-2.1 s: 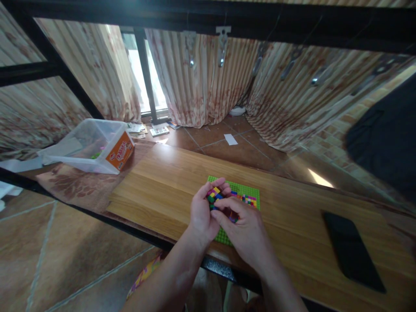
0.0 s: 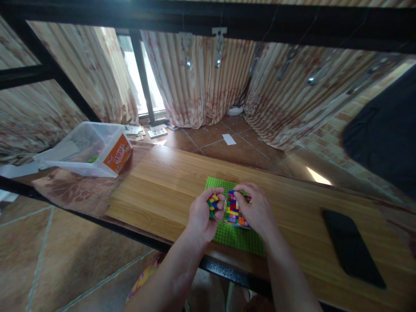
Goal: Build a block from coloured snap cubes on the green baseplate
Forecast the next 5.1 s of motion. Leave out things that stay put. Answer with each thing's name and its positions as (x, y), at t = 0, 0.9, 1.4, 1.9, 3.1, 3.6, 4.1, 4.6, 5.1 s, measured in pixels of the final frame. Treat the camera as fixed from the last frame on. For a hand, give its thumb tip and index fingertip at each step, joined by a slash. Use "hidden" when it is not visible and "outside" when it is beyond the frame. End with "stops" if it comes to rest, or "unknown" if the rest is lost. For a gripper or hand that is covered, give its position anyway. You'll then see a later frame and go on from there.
handful of coloured snap cubes: (213, 205) (217, 202) (217, 203) (225, 204) (214, 207) hidden hidden hidden hidden
blue snap cube: hidden hidden hidden hidden (218, 189) (218, 190) (219, 192) (227, 195) (236, 193)
left hand: (213, 190)/(221, 190) (217, 186)/(227, 182) (216, 188)/(226, 185) (232, 191)/(231, 201) (219, 186)/(219, 196) (220, 186)/(220, 196) (220, 189)/(220, 198) (227, 191)/(226, 203) (225, 192)/(227, 198)
right hand: (236, 192)/(232, 192) (223, 206)/(217, 198) (225, 201)/(221, 200) (234, 194)/(229, 191) (235, 190)/(233, 189) (231, 190)/(229, 190) (231, 191)/(227, 192) (236, 196)/(230, 191) (242, 193)/(238, 194)

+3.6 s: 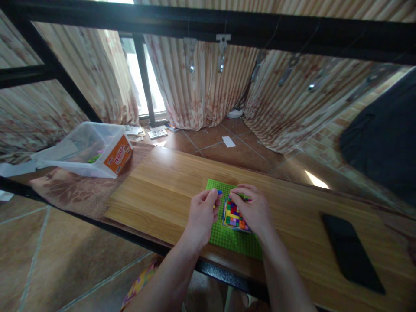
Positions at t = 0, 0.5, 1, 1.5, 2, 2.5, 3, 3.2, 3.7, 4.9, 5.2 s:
blue snap cube: (220, 192) (221, 194) (228, 198) (237, 196) (233, 197) (231, 196) hidden hidden hidden hidden hidden
left hand: (221, 188)/(221, 198) (221, 192)/(221, 200) (228, 194)/(227, 206) (226, 194)/(228, 201) (228, 197)/(231, 205) (230, 197)/(231, 210) (231, 197)/(231, 208) (227, 195)/(229, 199) (227, 187)/(234, 199) (232, 198)/(236, 202) (227, 193)/(227, 202)
right hand: (232, 193)/(230, 193) (231, 194)/(228, 194) (237, 199)/(231, 194) (243, 196)/(238, 196) (236, 196)/(234, 198) (234, 196)/(232, 194) (233, 195)/(231, 194) (234, 195)/(233, 193) (239, 200)/(231, 196) (236, 198)/(233, 199) (251, 195)/(247, 189)

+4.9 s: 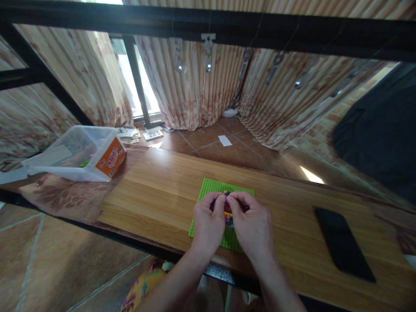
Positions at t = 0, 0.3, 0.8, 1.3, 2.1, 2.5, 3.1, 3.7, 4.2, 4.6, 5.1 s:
yellow snap cube: hidden (244, 192) (235, 197) (233, 198) (230, 191) hidden hidden hidden hidden hidden hidden
pink snap cube: hidden (219, 193) (216, 193) (216, 194) (217, 194) (220, 197) (229, 200) (244, 199) (236, 200) (237, 200) hidden
left hand: (225, 197)/(230, 200) (220, 192)/(220, 201) (219, 192)/(217, 199) (219, 192)/(217, 200) (220, 193)/(218, 201) (224, 195)/(219, 203) (233, 197)/(229, 207) (224, 194)/(226, 201) (223, 196)/(223, 199) stops
right hand: (229, 197)/(227, 198) (243, 193)/(241, 187) (236, 198)/(235, 196) (234, 197)/(234, 196) (232, 191)/(228, 194) (231, 192)/(228, 194) (232, 199)/(221, 196) (244, 199)/(241, 198) (238, 198)/(235, 200) (238, 198)/(238, 197) (236, 192)/(232, 195)

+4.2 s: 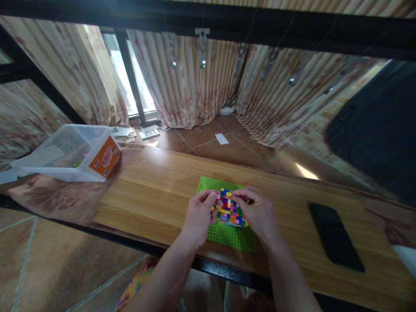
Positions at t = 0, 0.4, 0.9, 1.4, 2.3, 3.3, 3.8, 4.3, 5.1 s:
pink snap cube: (218, 196) (217, 196) (216, 196) (218, 196) (248, 192) (237, 191) (235, 192) hidden hidden
left hand: (220, 193)/(220, 196) (219, 193)/(220, 196) (218, 193)/(219, 196) (220, 195)/(220, 195) (226, 199)/(225, 199) (222, 197)/(220, 195) (222, 197)/(222, 197) (223, 198)/(222, 196) (229, 195)/(228, 192)
right hand: (234, 195)/(231, 197) (235, 195)/(234, 194) (233, 189)/(228, 193) (235, 190)/(230, 192) (247, 191)/(241, 185) (236, 190)/(234, 190) (235, 191)/(233, 192) (244, 187)/(237, 188) (225, 202)/(222, 200)

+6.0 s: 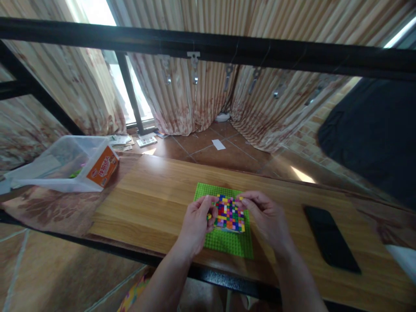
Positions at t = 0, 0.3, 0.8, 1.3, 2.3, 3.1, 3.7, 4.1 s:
yellow snap cube: (241, 198) (236, 202) (231, 200) (230, 199) hidden hidden hidden hidden
yellow snap cube: hidden hidden hidden hidden hidden (225, 201) (232, 199) (239, 197)
left hand: (214, 195)/(219, 202) (215, 195)/(218, 201) (216, 197)/(217, 202) (213, 196)/(217, 201) (201, 189)/(218, 200) (221, 197)/(220, 215) (223, 197)/(219, 213) (219, 195)/(213, 209)
right hand: (242, 199)/(239, 199) (238, 201)/(236, 202) (232, 200)/(232, 199) (230, 201)/(230, 197) (209, 220)/(207, 217) (226, 203)/(223, 199) (234, 199)/(229, 200) (242, 197)/(235, 198)

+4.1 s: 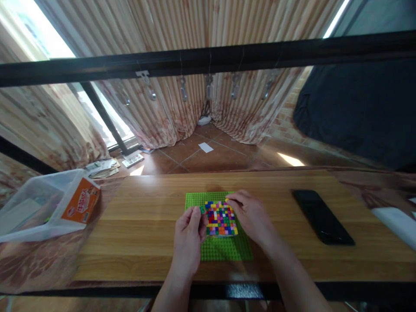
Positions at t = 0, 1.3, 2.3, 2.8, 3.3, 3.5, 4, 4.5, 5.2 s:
handful of coloured snap cubes: hidden hidden hidden hidden hidden hidden hidden (194, 225) (187, 220)
green snap cube: (202, 210) (204, 211) (206, 211) (233, 195) (225, 202) hidden hidden hidden hidden
left hand: (203, 206)/(202, 220) (205, 207)/(203, 221) (207, 208)/(205, 222) (204, 208)/(205, 209) (208, 210)/(207, 207) (209, 211)/(207, 207) (209, 211)/(208, 207) (196, 205)/(201, 205) (180, 206)/(188, 199)
right hand: (230, 200)/(224, 202) (224, 201)/(218, 205) (208, 215)/(204, 209) (235, 198)/(228, 196) (228, 202)/(222, 202) (228, 202)/(222, 203) (227, 202)/(221, 203) (239, 194)/(234, 191) (197, 229)/(191, 224)

